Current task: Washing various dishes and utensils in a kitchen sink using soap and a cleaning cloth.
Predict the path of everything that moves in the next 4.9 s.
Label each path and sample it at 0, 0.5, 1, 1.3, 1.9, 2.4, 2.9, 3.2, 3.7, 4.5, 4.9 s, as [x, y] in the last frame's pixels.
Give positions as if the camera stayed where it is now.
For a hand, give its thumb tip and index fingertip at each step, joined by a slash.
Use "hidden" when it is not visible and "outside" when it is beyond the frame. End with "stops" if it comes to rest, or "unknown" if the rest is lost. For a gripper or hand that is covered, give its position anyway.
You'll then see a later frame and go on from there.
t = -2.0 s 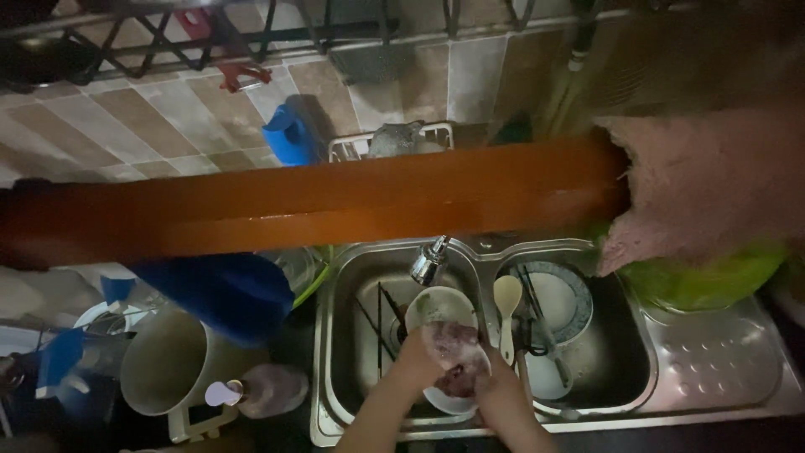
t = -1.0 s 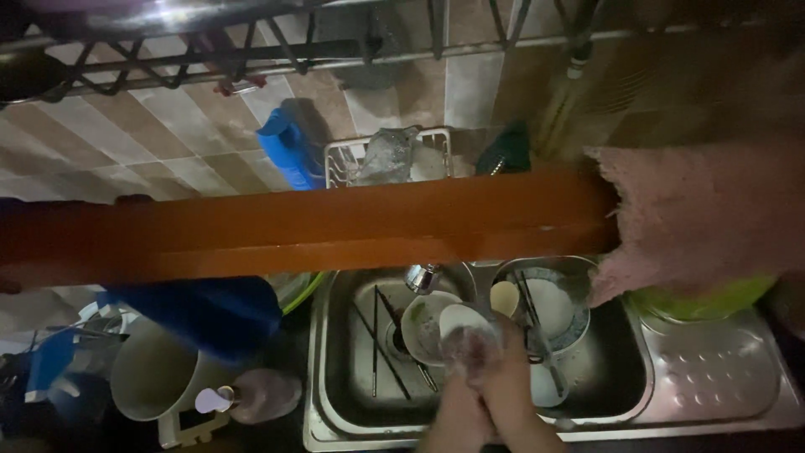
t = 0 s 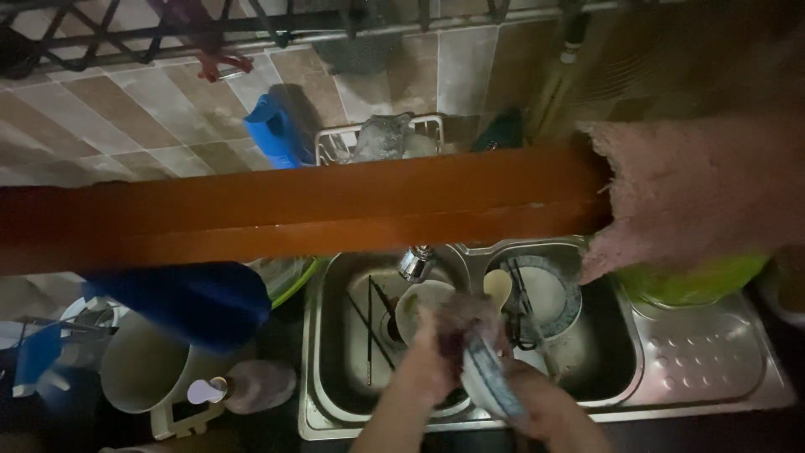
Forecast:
dark red cleaning cloth: [463, 325] [488, 341] [454, 343] [476, 367] [466, 348] [411, 353] [391, 368] [386, 365] [374, 361] [409, 352] [408, 331]
small bowl with blue patterned rim: [491, 376] [525, 336] [493, 334] [509, 333] [548, 293] [529, 285] stops
small white sauce dish: hidden hidden hidden hidden hidden hidden hidden [434, 319] [413, 319] [424, 361] [435, 361]
left hand: [443, 311]/[464, 318] [509, 360]/[506, 334] [460, 327]/[483, 322] [465, 336]/[479, 343] [444, 321]/[469, 325] [391, 337]/[409, 327] [369, 353]/[390, 346] [368, 352]/[387, 341] [352, 346]/[371, 338] [415, 354]/[403, 336] [405, 346]/[407, 311]
right hand: [491, 373]/[479, 369] [495, 351]/[485, 357] [502, 327]/[509, 333] [513, 332]/[515, 344] [547, 336]/[556, 334] [445, 344]/[437, 353] [429, 330]/[436, 326] [441, 323]/[442, 320] [423, 333]/[425, 339] [425, 363]/[419, 358] [456, 352]/[446, 359]

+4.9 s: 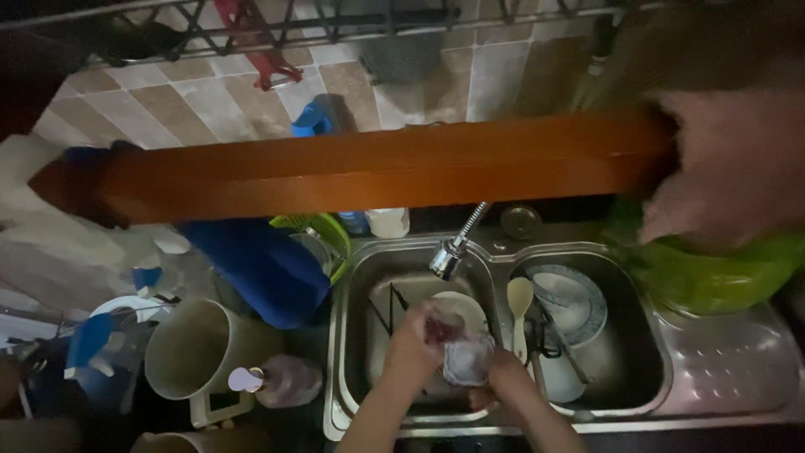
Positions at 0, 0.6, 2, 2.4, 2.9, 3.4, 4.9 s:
dark red cleaning cloth: [441, 330] [460, 350] [483, 343] [503, 325] [457, 337] [415, 355] [452, 355]
small white sauce dish: [467, 361] [478, 338] [519, 349] [549, 334] [554, 319] stops
large white bowl: [453, 321] [453, 321] [453, 321] [453, 321] [453, 321] [453, 339] [466, 376]
left hand: [439, 344]/[441, 310] [476, 344]/[471, 339] [493, 350]/[489, 340] [502, 344]/[494, 314] [462, 349]/[453, 325] [422, 358]/[419, 343] [481, 400]/[486, 378]
right hand: [484, 358]/[473, 366] [487, 361]/[488, 349] [501, 376]/[506, 372] [541, 355]/[539, 363] [499, 349]/[494, 355] [459, 360]/[459, 355] [517, 356]/[489, 355]

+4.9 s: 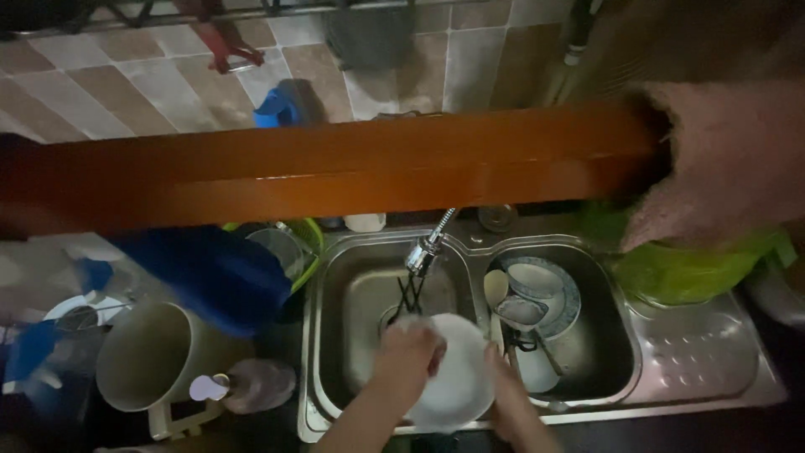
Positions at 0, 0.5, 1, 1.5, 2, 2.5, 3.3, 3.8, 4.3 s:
dark red cleaning cloth: [431, 352] [482, 373] [433, 310] [431, 383] [454, 337] [493, 380] [515, 353] [453, 353] [409, 354]
large white bowl: [447, 372] [475, 339] [471, 338] [467, 337] [501, 334] [493, 353] [501, 302] [518, 278] [521, 274]
left hand: [462, 396]/[466, 374] [512, 427]/[504, 405] [429, 309]/[428, 315] [433, 343]/[453, 326] [449, 339]/[454, 330] [484, 384]/[487, 384] [520, 352]/[515, 329] [448, 348]/[444, 337] [397, 361]/[405, 346]
right hand: [498, 349]/[470, 349] [507, 364]/[476, 367] unknown

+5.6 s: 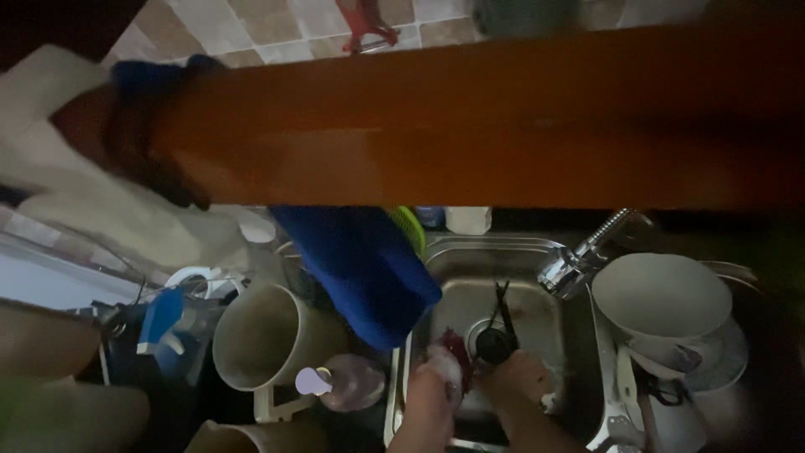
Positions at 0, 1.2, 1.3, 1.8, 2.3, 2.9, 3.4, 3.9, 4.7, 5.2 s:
dark red cleaning cloth: [452, 361] [473, 378] [488, 383] [477, 362] [566, 373] [580, 397] [570, 400] [598, 400] [572, 393] [570, 418]
bunch of black chopsticks: [506, 321] [499, 331] [502, 330] [522, 409] [533, 368] [514, 354] [488, 356] [526, 357] [521, 360] [528, 364]
left hand: [442, 358]/[447, 353] [449, 360]/[463, 357] [464, 366]/[470, 355] [442, 345]/[445, 344] [498, 330]/[495, 344] [479, 322]/[476, 327] [466, 341]/[479, 336] [507, 342]/[506, 337] [499, 352]/[521, 364] [502, 359]/[517, 370]
right hand: [472, 371]/[509, 376] [510, 372]/[510, 375] [511, 378]/[509, 384] [546, 449]/[551, 446] [547, 403]/[547, 422] [567, 364]/[552, 377] [561, 375]/[552, 364] [587, 280]/[587, 267] [527, 309]/[531, 287] [498, 344]/[493, 354]

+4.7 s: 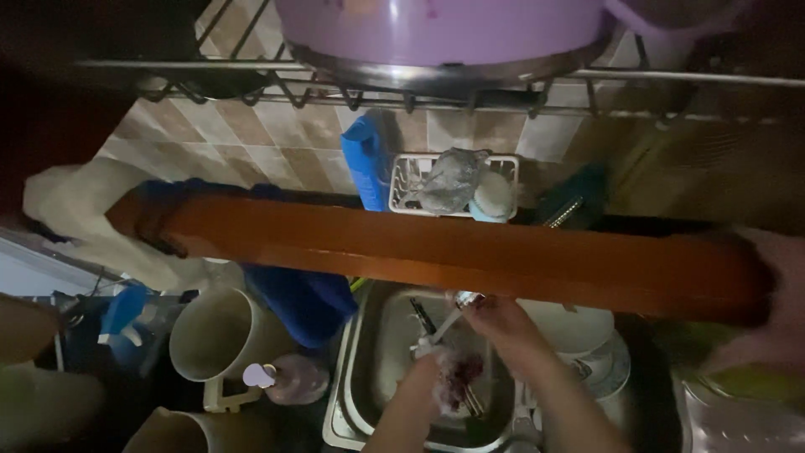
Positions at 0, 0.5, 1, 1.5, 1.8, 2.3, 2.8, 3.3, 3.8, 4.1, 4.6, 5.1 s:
dark red cleaning cloth: [458, 376] [465, 396] [443, 375] [406, 399] [405, 392] [403, 379] stops
large white bowl: [570, 327] [570, 327] [570, 327] [570, 327] [570, 327] [570, 327] [570, 327] [578, 322] [563, 327] [484, 372] [461, 350] [441, 353]
bunch of black chopsticks: [445, 355] [455, 358] [448, 351] [454, 354] [460, 363] [507, 376] [618, 415] [605, 412] stops
left hand: [451, 350]/[468, 361] [455, 357]/[467, 367] [443, 366]/[453, 366] [417, 417]/[403, 417] [425, 452]/[400, 439] [459, 345]/[461, 349] [459, 333]/[458, 325] [485, 330]/[477, 330] [477, 324]/[482, 331] [458, 326]/[463, 326] [482, 390]/[474, 393] [425, 341]/[438, 338]
right hand: [467, 314]/[475, 295] [451, 343]/[447, 353] [432, 325]/[439, 331] [438, 319]/[433, 326] [436, 333]/[435, 341] [490, 360]/[493, 360] [584, 383]/[599, 379] [587, 340]/[583, 352] [575, 352]/[575, 361] [504, 375]/[498, 375] [481, 354]/[474, 364] [438, 318]/[447, 300]

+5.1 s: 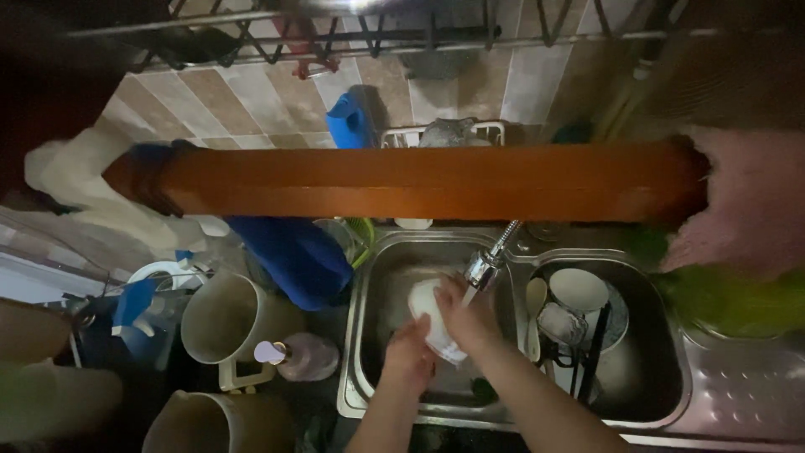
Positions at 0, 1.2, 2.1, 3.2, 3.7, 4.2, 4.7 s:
large white bowl: [436, 320] [441, 320] [466, 331] [459, 335] [495, 328] [485, 338] [456, 333]
left hand: [425, 316]/[438, 313] [394, 318]/[382, 302] [401, 355]/[394, 337] [409, 355]/[412, 350] [457, 338]/[451, 339] [465, 325]/[463, 308] [391, 310]/[385, 286]
right hand: [436, 293]/[444, 276] [467, 341]/[461, 337] [494, 352]/[491, 346] [473, 342]/[474, 344] [521, 324]/[514, 330] [502, 355]/[505, 355] [483, 354]/[482, 348]

